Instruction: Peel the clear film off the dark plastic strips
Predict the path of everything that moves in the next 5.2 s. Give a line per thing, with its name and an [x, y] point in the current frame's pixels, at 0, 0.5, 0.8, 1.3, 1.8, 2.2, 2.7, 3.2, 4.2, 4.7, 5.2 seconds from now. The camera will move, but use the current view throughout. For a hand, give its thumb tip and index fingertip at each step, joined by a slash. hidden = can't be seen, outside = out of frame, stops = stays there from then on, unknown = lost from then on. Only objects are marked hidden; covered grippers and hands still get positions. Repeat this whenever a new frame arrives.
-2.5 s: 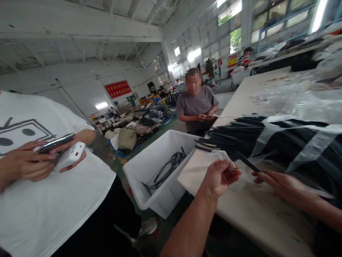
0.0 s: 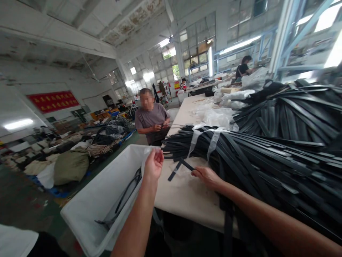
dark plastic strip: [188, 166] [184, 174] [180, 181] [177, 193] [172, 210] [171, 241] [163, 244] [170, 244] [172, 244] [174, 244] [177, 245]
clear film sleeve: [149, 153] [134, 173] [142, 196] [153, 193] [158, 205] [140, 222] [144, 232] [154, 240] [155, 239] [157, 239] [160, 240]
left hand: [154, 151]/[155, 151] [145, 168]/[145, 172] [149, 189]/[151, 193] [160, 187]/[160, 190] [167, 207]/[168, 213] [154, 230]/[155, 230] [159, 247]/[163, 249] [157, 241]/[158, 242] [157, 242]/[157, 241] [159, 243]/[159, 242] [162, 243]/[163, 242]

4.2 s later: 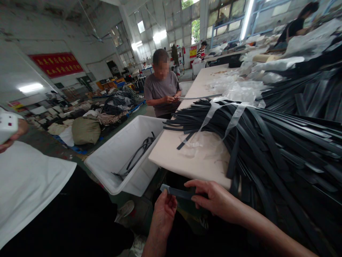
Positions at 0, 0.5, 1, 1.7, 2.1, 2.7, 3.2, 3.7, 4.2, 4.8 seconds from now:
dark plastic strip: [181, 193] [182, 194] [184, 195] [196, 209] [202, 211] [209, 204] [207, 206] [207, 208] [199, 207] [196, 205]
clear film sleeve: [165, 188] [166, 189] [169, 190] [163, 185] [165, 185] [166, 186] [166, 186] [168, 187] [172, 188] [180, 192]
left hand: [166, 191]/[167, 190] [167, 191]/[168, 191] [171, 192]/[172, 192] [164, 187]/[164, 186] [166, 188]/[166, 187] [167, 188]/[167, 188] [167, 189]/[168, 188] [169, 189]/[169, 189] [174, 190]/[174, 191] [181, 195]/[183, 195]
right hand: [195, 198]/[183, 186] [196, 200]/[184, 187] [196, 201]/[185, 188] [244, 252]/[211, 222] [227, 222]/[213, 226] [228, 222]/[214, 210] [225, 222]/[213, 211] [224, 224]/[212, 213] [213, 222]/[201, 211] [196, 210]/[188, 206]

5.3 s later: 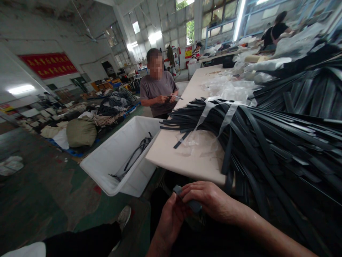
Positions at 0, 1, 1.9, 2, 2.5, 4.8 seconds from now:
dark plastic strip: [190, 201] [202, 239] [191, 212] [191, 208] [197, 214] hidden
clear film sleeve: [178, 191] [182, 221] [189, 215] [190, 213] [194, 224] hidden
left hand: [175, 192]/[186, 191] [152, 180]/[154, 176] [180, 181]/[181, 175] [183, 179]/[185, 177] [193, 194]/[195, 194] unknown
right hand: [189, 203]/[182, 206] [229, 218]/[220, 230] [186, 168]/[177, 169] [186, 173]/[176, 173] [203, 165]/[193, 167] [240, 119]/[224, 115]

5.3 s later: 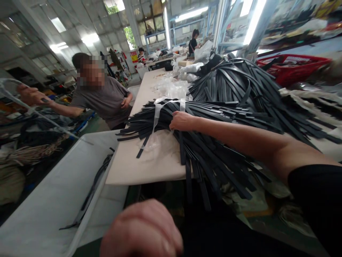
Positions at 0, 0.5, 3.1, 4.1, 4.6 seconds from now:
clear film sleeve: [173, 128] [165, 165] [149, 188] [102, 198] [113, 201]
dark plastic strip: hidden hidden [164, 141] [169, 206] [149, 190]
left hand: [148, 233]/[150, 222] [167, 172]/[167, 167] [158, 191]/[154, 187] [104, 193]/[106, 194] [119, 194]/[122, 195]
right hand: [173, 127]/[174, 130] [164, 152]/[171, 153] [183, 127]/[187, 129] [206, 213]/[212, 220] [154, 194]/[158, 203]

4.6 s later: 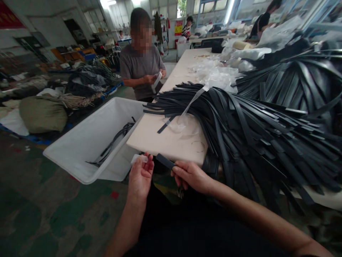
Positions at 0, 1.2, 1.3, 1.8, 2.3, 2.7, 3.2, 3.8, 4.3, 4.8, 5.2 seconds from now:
clear film sleeve: [138, 158] [135, 158] [131, 157] [130, 164] [144, 173] [139, 169] [154, 173] [168, 205] [167, 223] [170, 200] [173, 169]
dark plastic strip: [168, 163] [158, 166] [157, 166] [155, 169] [162, 175] [167, 178] [162, 177] [182, 212] [167, 225] [173, 193] [174, 166]
left hand: [141, 156]/[143, 158] [150, 163]/[150, 164] [149, 163]/[150, 165] [140, 166]/[139, 168] [151, 174]/[153, 175] [140, 170]/[140, 170] [156, 174]/[156, 174] [122, 173]/[126, 167] [162, 185]/[164, 180] [172, 174]/[174, 169] [176, 176]/[180, 178]
right hand: [172, 169]/[173, 177] [170, 171]/[161, 158] [169, 171]/[160, 157] [167, 173]/[158, 158] [170, 176]/[160, 164] [186, 201]/[174, 187] [168, 180]/[162, 184] [210, 202]/[204, 212] [181, 155]/[173, 158] [174, 151]/[165, 153] [180, 149]/[172, 150]

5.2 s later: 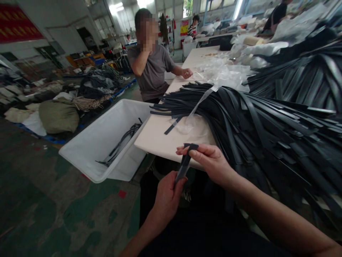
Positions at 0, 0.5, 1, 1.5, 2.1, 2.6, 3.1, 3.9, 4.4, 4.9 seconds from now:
clear film sleeve: [182, 171] [154, 232] [104, 156] hidden hidden hidden hidden hidden hidden hidden
dark plastic strip: [183, 168] [154, 232] [104, 156] hidden hidden hidden hidden hidden hidden hidden
clear film sleeve: hidden hidden hidden [186, 128] [190, 134] [190, 151] [183, 137] [185, 145] [148, 148] [109, 151]
left hand: [184, 179]/[188, 181] [139, 184]/[141, 177] [82, 159]/[88, 158] [133, 157]/[142, 157] [181, 137]/[180, 137] [199, 145]/[196, 149] [181, 151]/[179, 153] [190, 158]/[190, 161] unknown
right hand: [189, 151]/[180, 152] [209, 140]/[204, 142] [171, 102]/[168, 99] [185, 131]/[187, 129] [198, 124]/[190, 128] [197, 133]/[190, 137] [211, 127]/[202, 126] [180, 144]/[187, 150] [195, 138]/[195, 138] [209, 129]/[207, 132]

